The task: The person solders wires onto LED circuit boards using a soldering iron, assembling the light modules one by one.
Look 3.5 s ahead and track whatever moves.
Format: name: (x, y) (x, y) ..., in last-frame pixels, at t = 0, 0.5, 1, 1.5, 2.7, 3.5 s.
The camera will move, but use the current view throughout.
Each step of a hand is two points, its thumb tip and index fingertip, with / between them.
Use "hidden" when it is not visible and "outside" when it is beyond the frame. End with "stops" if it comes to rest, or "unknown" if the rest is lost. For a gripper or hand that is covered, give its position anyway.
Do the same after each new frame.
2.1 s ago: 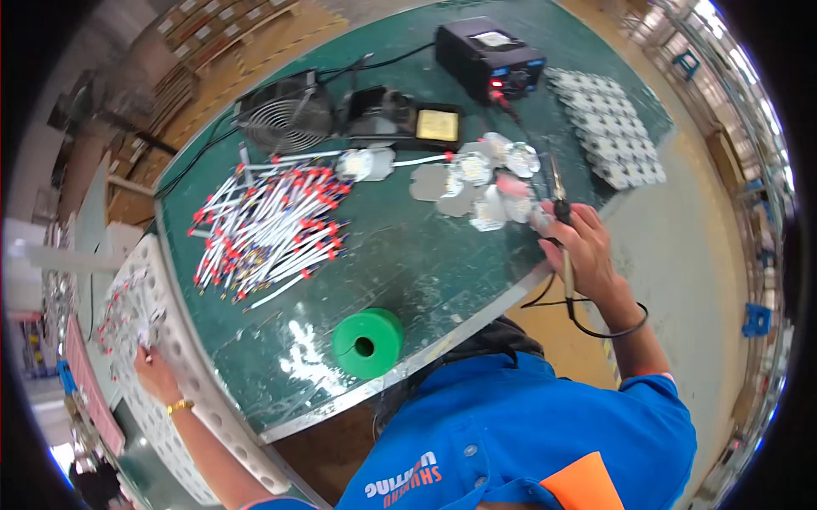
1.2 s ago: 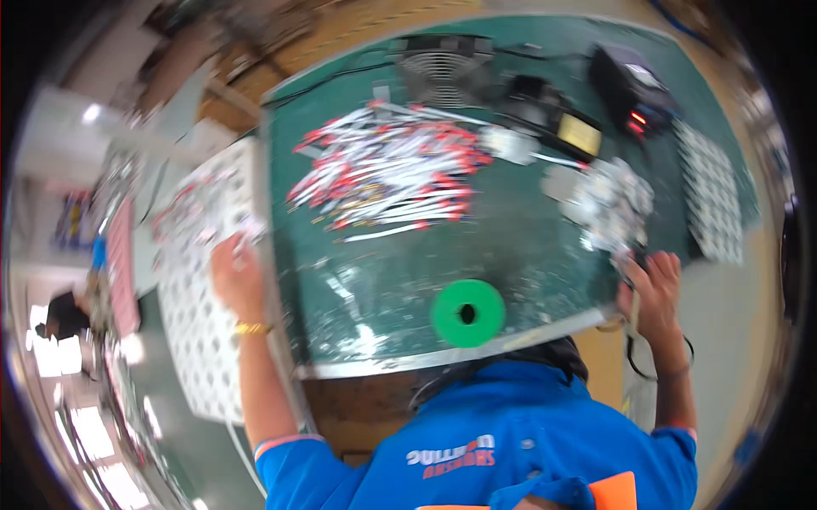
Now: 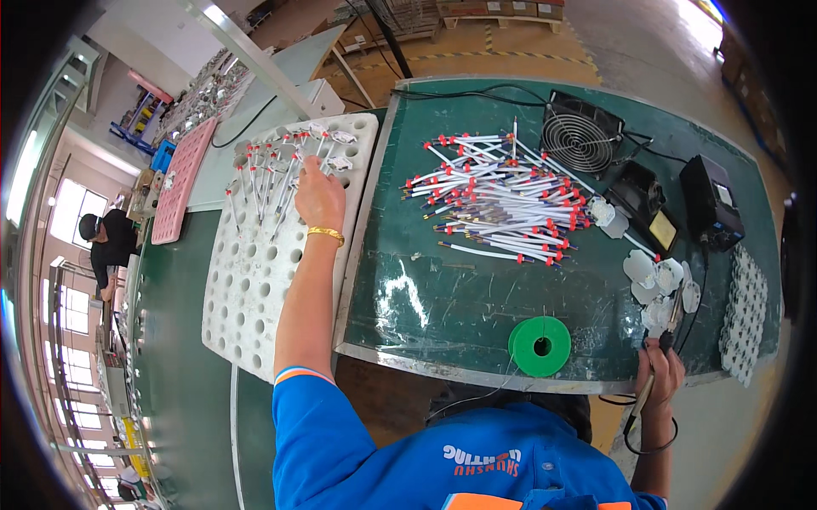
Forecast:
soldering iron: (665, 342) (660, 337) (657, 328) (659, 330) (655, 313) (623, 276)
left hand: (328, 176)/(317, 162) (348, 203)/(342, 193) (348, 277)/(333, 258) (336, 273)/(328, 244) (477, 280)/(474, 257) (576, 279)/(578, 271)
right hand: (647, 350)/(653, 349) (644, 347)/(648, 345) (641, 338)/(645, 334) (642, 337)/(646, 335) (639, 320)/(642, 319) (603, 293)/(614, 276)

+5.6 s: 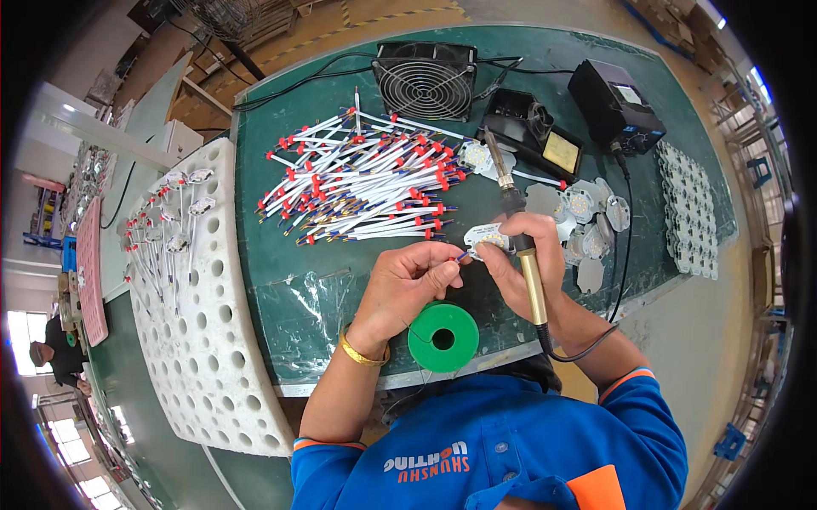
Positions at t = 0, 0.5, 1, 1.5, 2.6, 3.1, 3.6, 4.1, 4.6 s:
soldering iron: (517, 217) (519, 216) (497, 235) (496, 215) (526, 214) (519, 362) (502, 360) (498, 351) (515, 338)
white LED board: (486, 240) (489, 241) (472, 259) (473, 240) (432, 244) (405, 271) (405, 270) (406, 268) (424, 263)
white wire with red grommet: (453, 261) (453, 261) (447, 259) (441, 256) (399, 270) (378, 308) (380, 307) (381, 306) (397, 297)
left hand: (458, 263)/(464, 256) (457, 263)/(465, 258) (453, 260)/(459, 257) (449, 260)/(450, 249) (415, 269)/(416, 269) (395, 304)/(397, 297) unknown
right hand: (479, 246)/(509, 226) (479, 250)/(507, 229) (477, 265)/(486, 251) (475, 242)/(486, 221) (488, 266)/(504, 243) (527, 418)/(514, 389) (508, 378)/(489, 392) (505, 366)/(483, 379) (512, 355)/(498, 361)

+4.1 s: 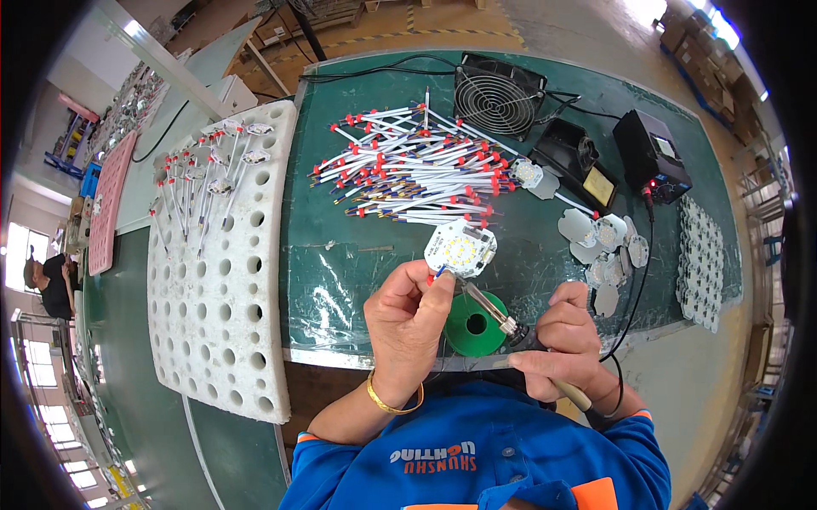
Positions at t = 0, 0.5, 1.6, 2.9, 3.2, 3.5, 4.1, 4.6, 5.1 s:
soldering iron: (526, 342) (545, 330) (525, 248) (539, 346) (535, 336) (553, 316) (519, 254) (506, 236) (543, 229)
white LED board: (461, 249) (475, 249) (491, 270) (481, 290) (478, 283) (475, 283) (493, 291) (484, 281) (469, 281)
white wire with red grommet: (430, 279) (443, 276) hidden (428, 309) (424, 305) (437, 298) (465, 282) (461, 271) (445, 270)
left hand: (446, 275)/(448, 272) (456, 271)/(459, 272) (471, 269)/(479, 257) (450, 298)/(457, 283) (450, 291)/(454, 277) (447, 282)/(455, 272) (465, 267)/(470, 270) (461, 251)/(468, 274) (438, 246)/(449, 268)
right hand: (527, 359)/(511, 364) (538, 347)/(530, 346) (501, 271)/(518, 266) (539, 360)/(527, 370) (539, 350)/(529, 354) (553, 335)/(549, 324) (510, 285)/(521, 269) (497, 270)/(508, 250) (521, 255)/(533, 241)

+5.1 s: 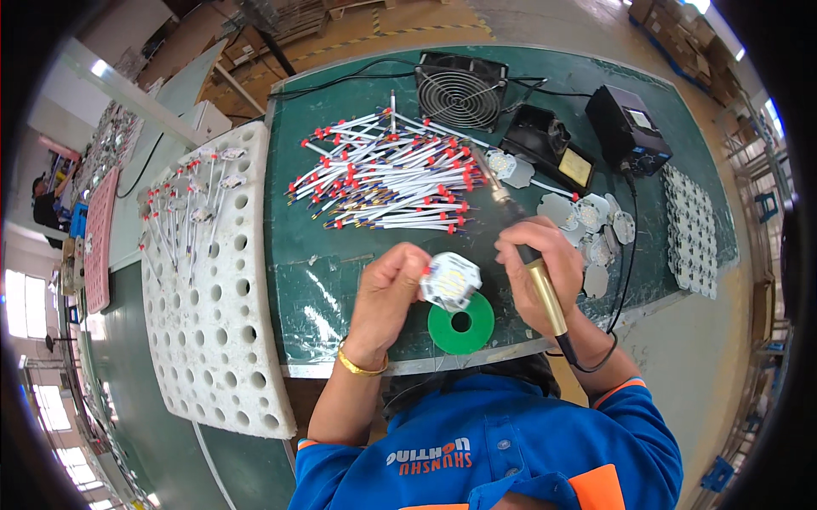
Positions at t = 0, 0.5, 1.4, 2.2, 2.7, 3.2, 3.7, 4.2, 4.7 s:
soldering iron: (516, 221) (583, 206) (582, 218) (560, 201) (545, 176) (549, 178) (549, 178) (523, 231) (525, 175)
white LED board: (449, 280) (376, 233) hidden (381, 219) (424, 216) (430, 224) (429, 223) stops
white LED board: hidden hidden (544, 233) (512, 232) (500, 218) (501, 216) (500, 219) (485, 243) (490, 225)
white wire with red grommet: (424, 273) (397, 281) hidden (381, 251) hidden hidden hidden hidden (415, 243)
white wire with red grommet: hidden hidden (404, 227) (428, 247) (447, 254) (448, 256) (448, 254) (457, 240) (454, 243)
left hand: (413, 250)/(428, 270) (383, 261)/(411, 258) (427, 225)/(428, 218) (426, 214)/(439, 204) (449, 231)/(460, 219) (459, 239)/(464, 227) (457, 242)/(462, 223) (461, 241)/(465, 234) (463, 247)/(461, 233)
right hand: (497, 249)/(507, 234) (566, 235)/(572, 216) (559, 238)/(566, 234) (523, 233)/(546, 218) (511, 219)/(529, 196) (507, 215)/(527, 197) (508, 216)/(528, 199) (489, 258)/(499, 248) (507, 220)/(515, 196)

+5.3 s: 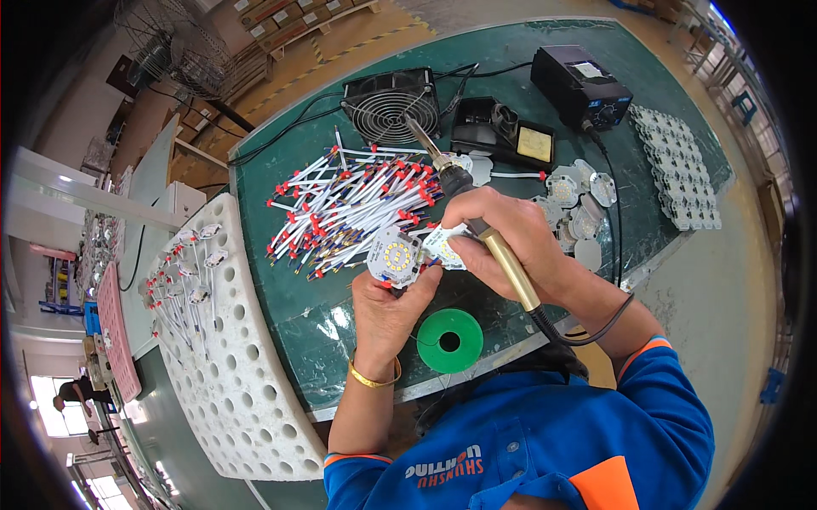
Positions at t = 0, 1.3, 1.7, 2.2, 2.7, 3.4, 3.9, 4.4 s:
soldering iron: (461, 189) (524, 353) (514, 358) (508, 358) (516, 316) (446, 248) (461, 268) (507, 301)
white LED board: (394, 258) (352, 336) (359, 342) (358, 343) (358, 326) (368, 293) (379, 291) (379, 316)
white LED board: (447, 246) (407, 293) (413, 299) (413, 301) (414, 289) (434, 283) (441, 294) (438, 312)
white wire with red grommet: (387, 286) (357, 366) (364, 373) (363, 372) (362, 356) (373, 326) (388, 321) (387, 349)
white wire with red grommet: (423, 269) (388, 331) (394, 336) (393, 337) (393, 326) hidden hidden (413, 321)
left hand: (437, 270)/(430, 260) (401, 324)/(385, 320) (408, 329)/(389, 327) (407, 330)/(390, 329) (405, 319)/(397, 318) (412, 300)/(407, 290) (418, 304)/(417, 286) (417, 326)/(413, 313)
right hand: (460, 241)/(454, 221) (534, 401)/(516, 375) (523, 373)/(506, 391) (520, 371)/(497, 386) (514, 340)/(500, 349) (444, 277)/(448, 271) (444, 300)/(458, 293) (491, 344)/(496, 324)

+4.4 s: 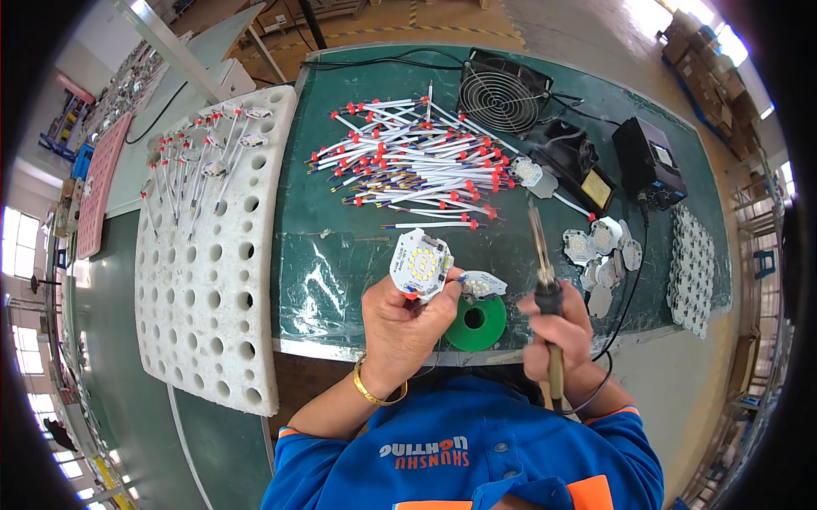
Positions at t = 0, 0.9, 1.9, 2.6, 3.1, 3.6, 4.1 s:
soldering iron: (549, 300) (535, 356) (515, 246) (511, 231) (521, 223) (510, 216) (505, 220)
white LED board: (421, 264) (426, 280) (430, 241) (446, 218) (389, 241) (243, 178) (213, 169)
white LED board: (481, 284) (484, 292) (490, 276) (490, 272) (458, 257) (273, 190) (250, 172)
white wire with red grommet: (414, 301) (418, 319) (422, 274) (437, 251) (400, 278) (241, 216) hidden
white wire with red grommet: (453, 283) (456, 293) hidden (468, 270) (432, 273) (248, 217) (232, 193)
left hand: (454, 289)/(456, 275) (454, 303)/(458, 284) (461, 271)/(464, 260) (468, 242)/(481, 254) (428, 275)/(431, 268) (265, 203)/(264, 195) (236, 198)/(231, 187)
right hand: (516, 335)/(533, 316) (524, 379)/(521, 377) (500, 285)/(510, 266) (502, 269)/(518, 244) (498, 243)/(512, 224) (498, 243)/(507, 233) (496, 249)/(504, 238)

